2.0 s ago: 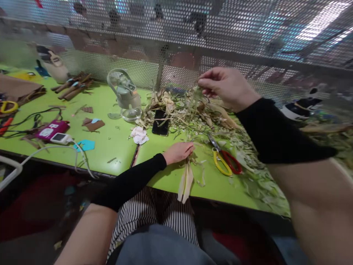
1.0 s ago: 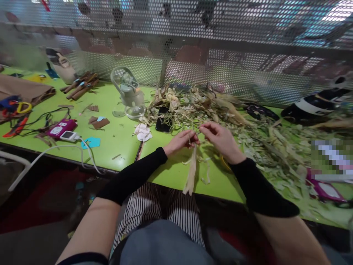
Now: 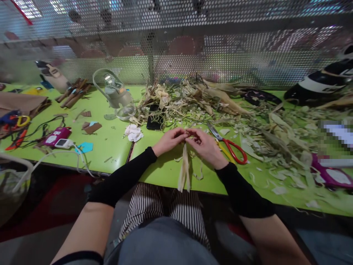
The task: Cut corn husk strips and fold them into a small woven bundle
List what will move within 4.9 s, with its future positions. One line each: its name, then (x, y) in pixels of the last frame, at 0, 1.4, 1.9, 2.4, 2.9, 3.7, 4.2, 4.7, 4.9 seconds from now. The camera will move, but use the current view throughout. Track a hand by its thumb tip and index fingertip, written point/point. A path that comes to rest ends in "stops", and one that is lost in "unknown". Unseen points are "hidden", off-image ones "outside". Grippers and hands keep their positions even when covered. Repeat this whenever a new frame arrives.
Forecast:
pale corn husk strip bundle: (185, 166) (180, 160) (180, 166) (179, 166) (182, 164) (182, 161) (178, 161) (182, 153) (182, 156)
left hand: (189, 135)/(185, 137) (185, 137)/(184, 139) (190, 142)/(183, 141) (187, 138)/(183, 140) (188, 139)/(184, 137) (180, 125)/(176, 128) (182, 126)/(177, 129) (190, 137)/(186, 138) (193, 138)/(186, 137)
right hand: (184, 138)/(183, 131) (186, 135)/(188, 139) (185, 136)/(186, 139) (184, 135)/(187, 140) (183, 136)/(186, 141) (184, 136)/(187, 141) (187, 136)/(188, 140) (191, 130)/(194, 133) (197, 129)/(197, 128)

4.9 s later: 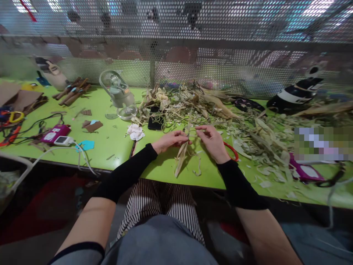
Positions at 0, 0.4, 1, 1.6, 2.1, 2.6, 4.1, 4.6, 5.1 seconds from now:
pale corn husk strip bundle: (182, 155) (174, 149) (171, 146) (172, 147) (173, 148) (173, 148) (174, 148) (188, 147) (207, 147)
scissors with red and yellow handles: (229, 149) (218, 145) (228, 147) (204, 161) (204, 160) (203, 160) (206, 161) (219, 149) (235, 151)
left hand: (192, 138)/(185, 137) (187, 128)/(186, 129) (183, 124)/(180, 125) (185, 127)/(185, 125) (185, 128)/(184, 125) (184, 123)/(183, 128) (185, 128)/(186, 125) (178, 124)/(176, 124) (184, 129)/(182, 127)
right hand: (195, 130)/(195, 130) (216, 145)/(222, 149) (222, 156)/(227, 154) (204, 160)/(199, 166) (204, 156)/(199, 166) (201, 154)/(198, 168) (205, 152)/(200, 167) (218, 148)/(227, 153) (189, 146)/(189, 132)

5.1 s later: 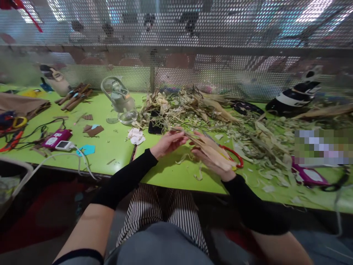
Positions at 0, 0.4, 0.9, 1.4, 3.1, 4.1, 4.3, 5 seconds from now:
pale corn husk strip bundle: (208, 151) (221, 134) (203, 126) (226, 168) (193, 145) (205, 155) (205, 155) (201, 161)
scissors with red and yellow handles: (232, 156) (232, 156) (220, 151) (225, 154) hidden (248, 178) stops
left hand: (185, 134)/(182, 131) (182, 130)/(181, 124) (190, 141)/(193, 149) (200, 192)/(198, 197) (189, 153)/(197, 156) (198, 165)/(203, 174) stops
right hand: (190, 150)/(189, 136) (196, 135)/(200, 143) (206, 149)/(210, 151) (205, 166)/(203, 173) unknown

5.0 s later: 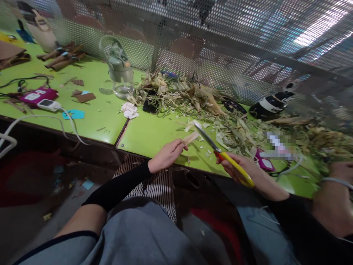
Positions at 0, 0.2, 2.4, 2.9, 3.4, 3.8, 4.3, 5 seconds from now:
pale corn husk strip bundle: (189, 139) (185, 136) (178, 105) (177, 106) (182, 107) (191, 111) (189, 112) (187, 117)
scissors with red and yellow handles: (224, 157) (223, 146) (217, 134) stops
left hand: (183, 143)/(186, 150) (184, 139)/(188, 144) (180, 117)/(179, 118) (176, 119)/(177, 120) (183, 121)/(178, 122) (188, 127)/(182, 127) (186, 124)/(181, 125) (187, 128)/(182, 129)
right hand: (215, 158)/(218, 163) (214, 145)/(222, 151) unknown

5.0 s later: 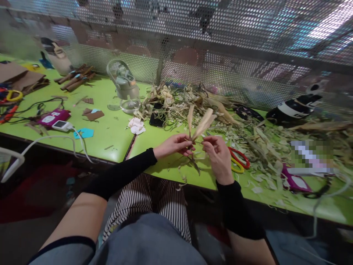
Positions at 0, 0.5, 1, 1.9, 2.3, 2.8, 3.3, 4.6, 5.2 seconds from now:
pale corn husk strip bundle: (196, 132) (195, 133) (194, 140) (191, 139) (189, 129) (182, 148) (197, 139) (193, 140) (194, 143)
left hand: (196, 144)/(191, 145) (196, 138)/(190, 142) (194, 141)/(193, 143) (190, 140)/(192, 142) (196, 141)/(193, 139) (189, 137)/(189, 135) (193, 141)/(194, 138) (195, 151)/(193, 146) (193, 147)/(191, 145)
right hand: (200, 141)/(200, 144) (197, 135)/(199, 145) (195, 131)/(196, 138) (191, 135)/(190, 138) (187, 129)/(189, 133) (180, 141)/(175, 140) (201, 136)/(194, 135) (194, 138)/(193, 146) (195, 140)/(196, 146)

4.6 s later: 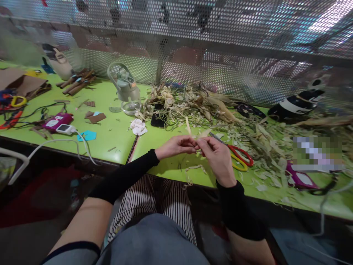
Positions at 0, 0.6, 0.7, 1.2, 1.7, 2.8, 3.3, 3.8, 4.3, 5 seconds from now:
left hand: (197, 150)/(195, 146) (196, 146)/(193, 145) (196, 147)/(193, 145) (195, 143)/(189, 142) (193, 147)/(195, 134) (197, 146)/(195, 147) (193, 154)/(195, 155) (199, 154)/(194, 152) (197, 150)/(193, 148) (194, 154)/(197, 147)
right hand: (196, 138)/(195, 145) (197, 139)/(198, 146) (197, 139)/(197, 145) (193, 145)/(190, 145) (193, 141)/(191, 143) (200, 138)/(201, 143) (197, 137)/(194, 146) (205, 132)/(197, 133) (211, 134)/(196, 137) (198, 146)/(196, 146)

